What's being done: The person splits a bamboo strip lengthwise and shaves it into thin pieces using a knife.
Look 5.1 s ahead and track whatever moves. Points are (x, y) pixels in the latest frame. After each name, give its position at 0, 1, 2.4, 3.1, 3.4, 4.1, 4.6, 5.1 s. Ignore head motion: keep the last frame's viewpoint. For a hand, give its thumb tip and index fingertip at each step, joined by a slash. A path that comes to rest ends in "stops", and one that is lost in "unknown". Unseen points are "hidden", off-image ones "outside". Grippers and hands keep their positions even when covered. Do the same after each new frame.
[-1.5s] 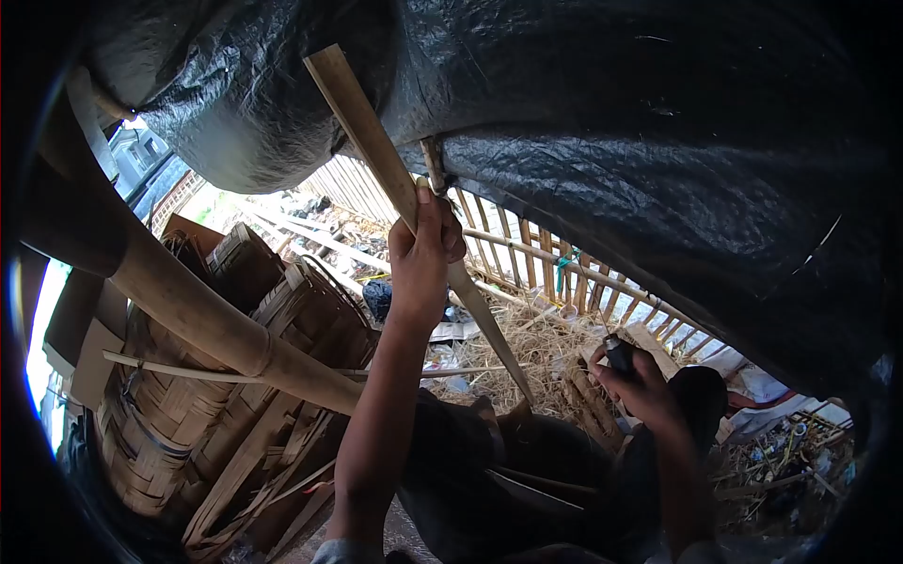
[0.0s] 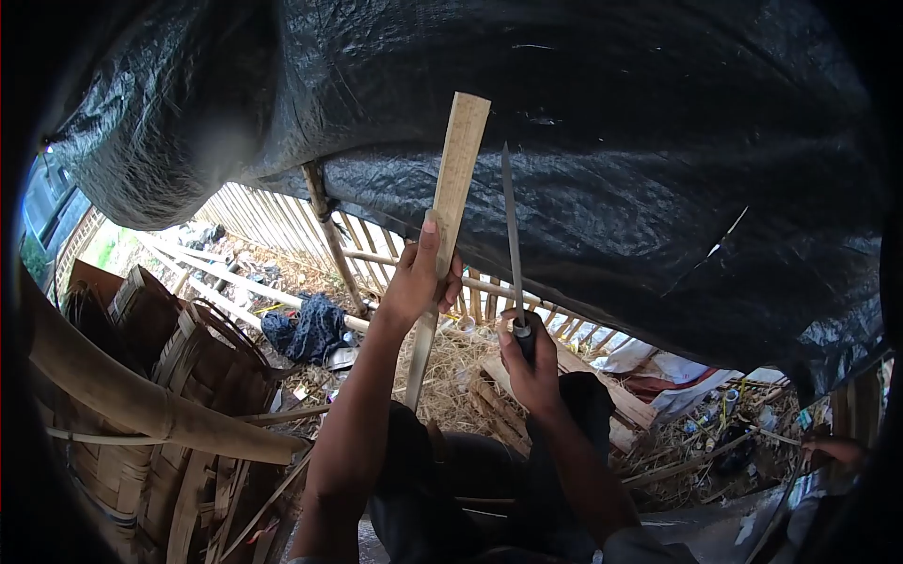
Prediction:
flat bamboo strip: (442, 247) (448, 253) (406, 304) (423, 307) (413, 317) (402, 357) stops
long knife with black handle: (515, 268) (492, 206) (442, 342) (434, 315) (433, 324) (417, 376) (424, 377) (402, 360)
left hand: (427, 216)/(456, 274) (436, 231)/(456, 272) (361, 229)/(380, 242) (400, 237)/(397, 250) (399, 256)/(394, 268) (385, 323)/(374, 333) (364, 307)/(360, 309) (360, 305)/(357, 300)
right hand: (501, 335)/(503, 317) (498, 249)/(469, 242) (432, 364)/(439, 350) (430, 376)/(441, 358) (426, 385)/(441, 369) (426, 423)/(437, 404) (437, 427)/(447, 412) (406, 418)/(407, 415)

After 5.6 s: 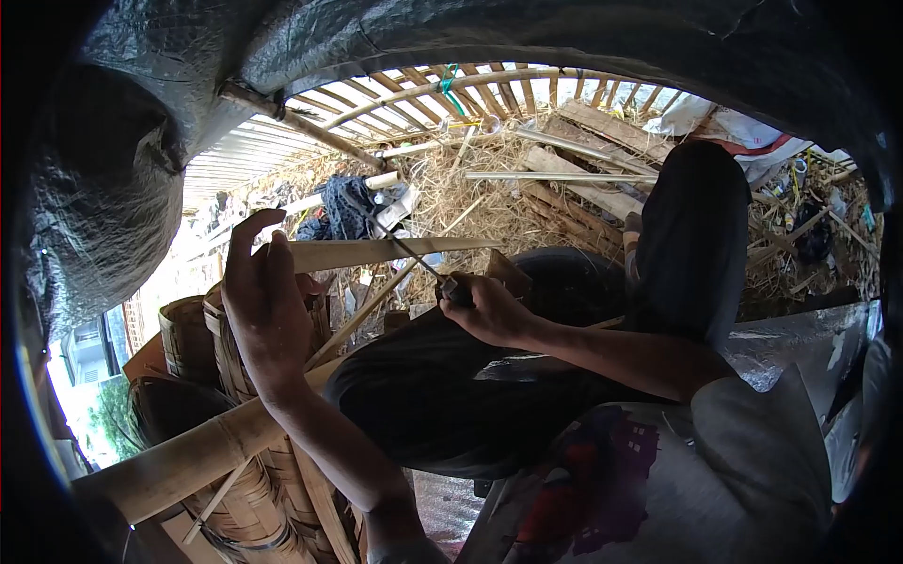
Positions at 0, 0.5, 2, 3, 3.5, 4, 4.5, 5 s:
flat bamboo strip: (374, 251) (380, 245) (387, 236) (396, 245) (379, 239) (379, 226) (385, 228) (334, 227)
long knife with black handle: (413, 255) (422, 251) (408, 233) (440, 245) (424, 231) (351, 220) (335, 209) (329, 186)
left hand: (277, 242)/(280, 217) (277, 238)/(290, 214) (280, 226)/(294, 199) (271, 240)/(284, 217) (269, 233)/(269, 209) (274, 220)/(276, 213) (291, 217)/(301, 223) (306, 205)/(328, 211)
right hand: (445, 304)/(454, 305) (446, 290)/(452, 291) (456, 283)/(467, 288) (471, 283)/(487, 291) (462, 282)/(475, 276) (408, 294)/(411, 288) (403, 299)/(407, 292) (399, 293)/(408, 278)

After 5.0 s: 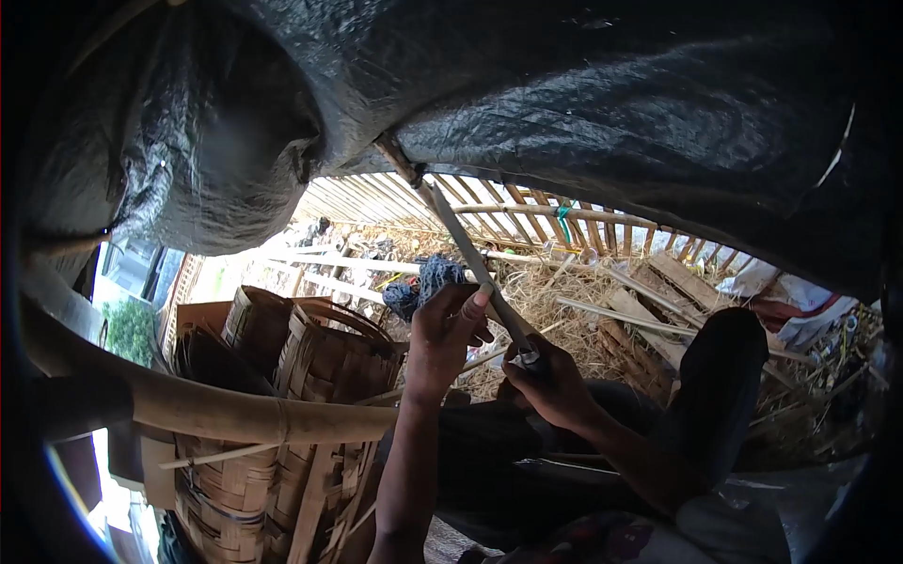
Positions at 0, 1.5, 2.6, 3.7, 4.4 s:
flat bamboo strip: (487, 310) (504, 311) (516, 314) (523, 309) (520, 302)
long knife with black handle: (483, 279) (479, 275) (499, 273) (504, 261) (509, 259)
left hand: (479, 290)/(482, 297) (487, 293)/(492, 298) (501, 299)/(506, 304) (515, 299)/(510, 303) (502, 285)/(503, 288)
right hand: (505, 369)/(512, 362) (517, 355)/(527, 339) (534, 351)/(540, 319) (539, 338)/(544, 307) (540, 328)/(539, 311)

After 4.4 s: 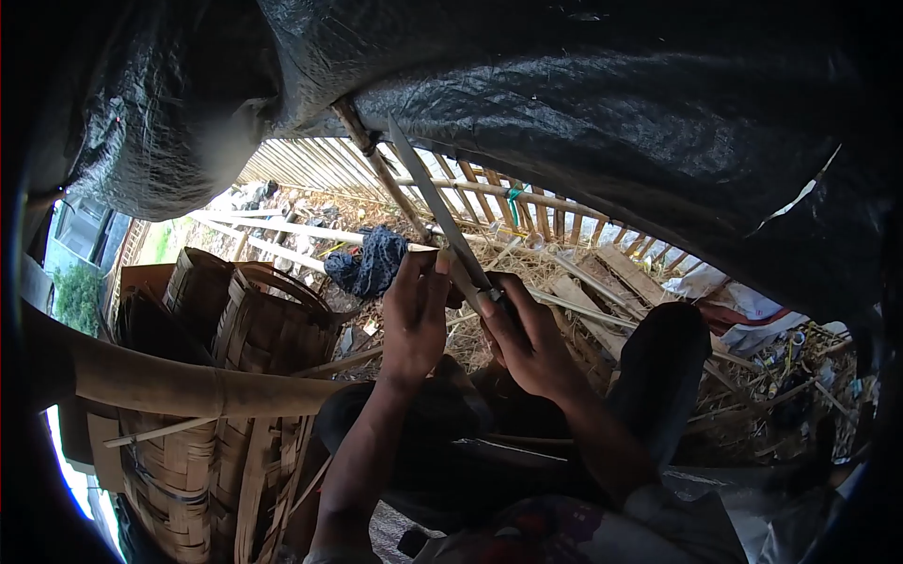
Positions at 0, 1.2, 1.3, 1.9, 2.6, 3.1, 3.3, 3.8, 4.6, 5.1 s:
flat bamboo strip: (463, 282) (448, 293) (449, 295) (449, 305) (452, 298) (444, 303) (443, 298) (445, 299) (459, 303) (461, 299)
long knife with black handle: (454, 237) (420, 210) (419, 210) (427, 220) (443, 236) (435, 244) (426, 235) (428, 232) (435, 224) (427, 230)
left hand: (445, 264)/(446, 267) (423, 236)/(422, 226) (423, 237)/(423, 226) (405, 258)/(397, 240) (466, 132)/(473, 90) (477, 136)/(486, 99) (443, 39)/(437, 9) (458, 84)/(463, 43) (378, 220)/(365, 197) (452, 272)/(434, 280)
right hand: (482, 311)/(482, 293) (459, 271)/(469, 254) (460, 269)/(472, 261) (469, 281)/(487, 277) (474, 280)/(496, 276) (466, 290)/(484, 285) (465, 288)/(488, 289) (463, 279)/(487, 283) (480, 283)/(499, 283) (465, 285)/(483, 282)

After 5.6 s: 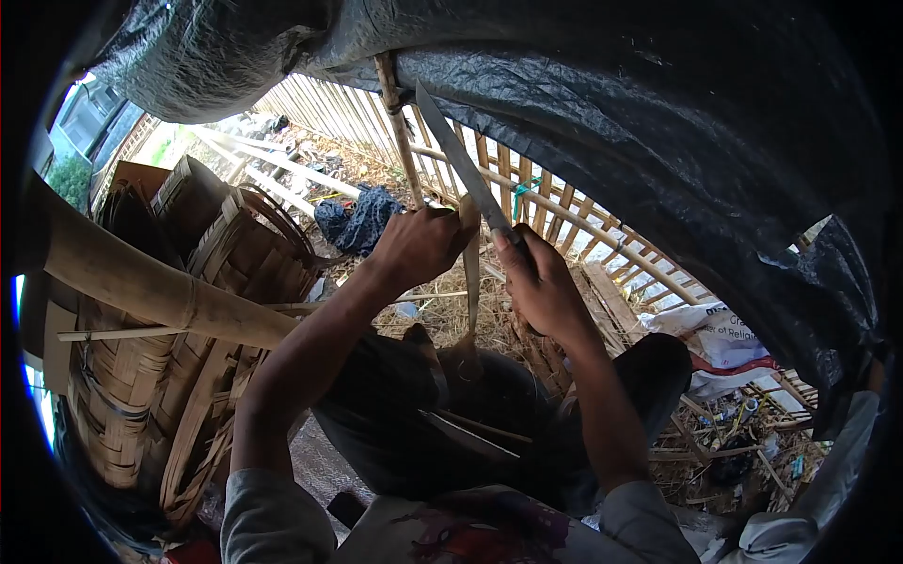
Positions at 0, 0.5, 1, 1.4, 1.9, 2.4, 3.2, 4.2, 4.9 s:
flat bamboo strip: (471, 264) (468, 268) (487, 268) (497, 269) (504, 249) (505, 233) (491, 264) (510, 278) (516, 274)
long knife with black handle: (476, 186) (462, 206) (482, 206) (490, 213) (496, 213) (505, 219) (488, 219) (517, 221) (529, 220)
left hand: (469, 233)/(447, 236) (511, 38)/(512, 13) (578, 68)/(599, 42) (562, 113)/(566, 84) (566, 131)/(580, 88) (557, 119)/(554, 94) (543, 149)/(537, 123) (628, 96)/(631, 54) (589, 125)/(610, 94)
right hand: (498, 241)/(508, 262) (490, 269)/(505, 268) (514, 266)/(528, 270) (518, 267)/(526, 267) (516, 268)/(532, 277) (515, 264)/(529, 261) (510, 270)/(525, 267) (545, 277)/(553, 278) (549, 267)/(559, 272)

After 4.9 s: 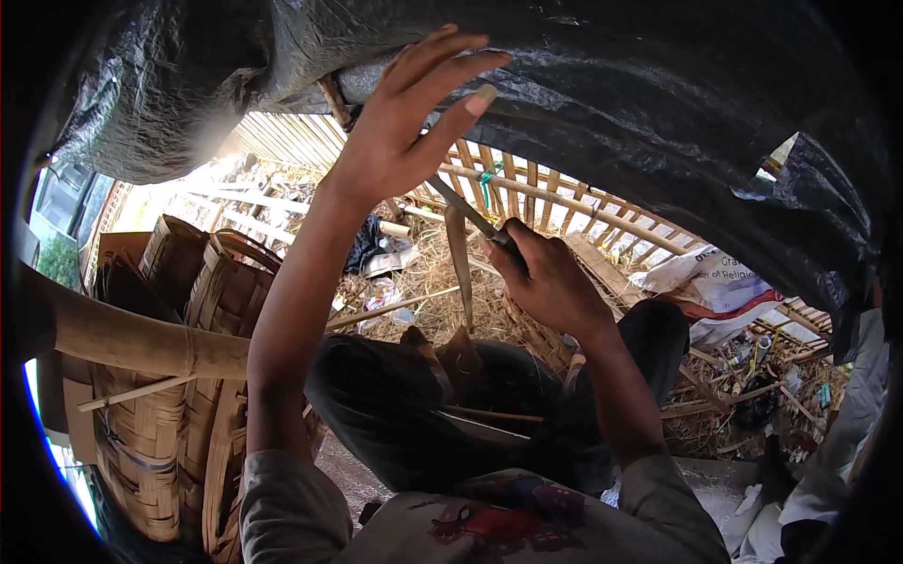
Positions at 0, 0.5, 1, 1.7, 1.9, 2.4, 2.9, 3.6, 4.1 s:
long knife with black handle: (461, 207) (461, 186) (452, 191) (449, 198) (457, 212) (451, 214) (455, 222) (465, 219) (470, 218)
left hand: (477, 104)/(496, 67) (388, 190)/(384, 166) (440, 234)/(433, 212) (449, 220)/(431, 222) (402, 135)/(398, 123) (470, 72)/(492, 49) (537, 109)/(510, 63) (531, 140)/(539, 99) (545, 99)/(547, 48)
right hand: (489, 248)/(504, 250) (498, 246)/(516, 243) (493, 246)/(508, 235) (479, 251)/(495, 251) (487, 258)/(501, 256) (492, 269)/(507, 269) (494, 275)/(508, 268) (507, 272)/(519, 268) (509, 267)/(526, 270)

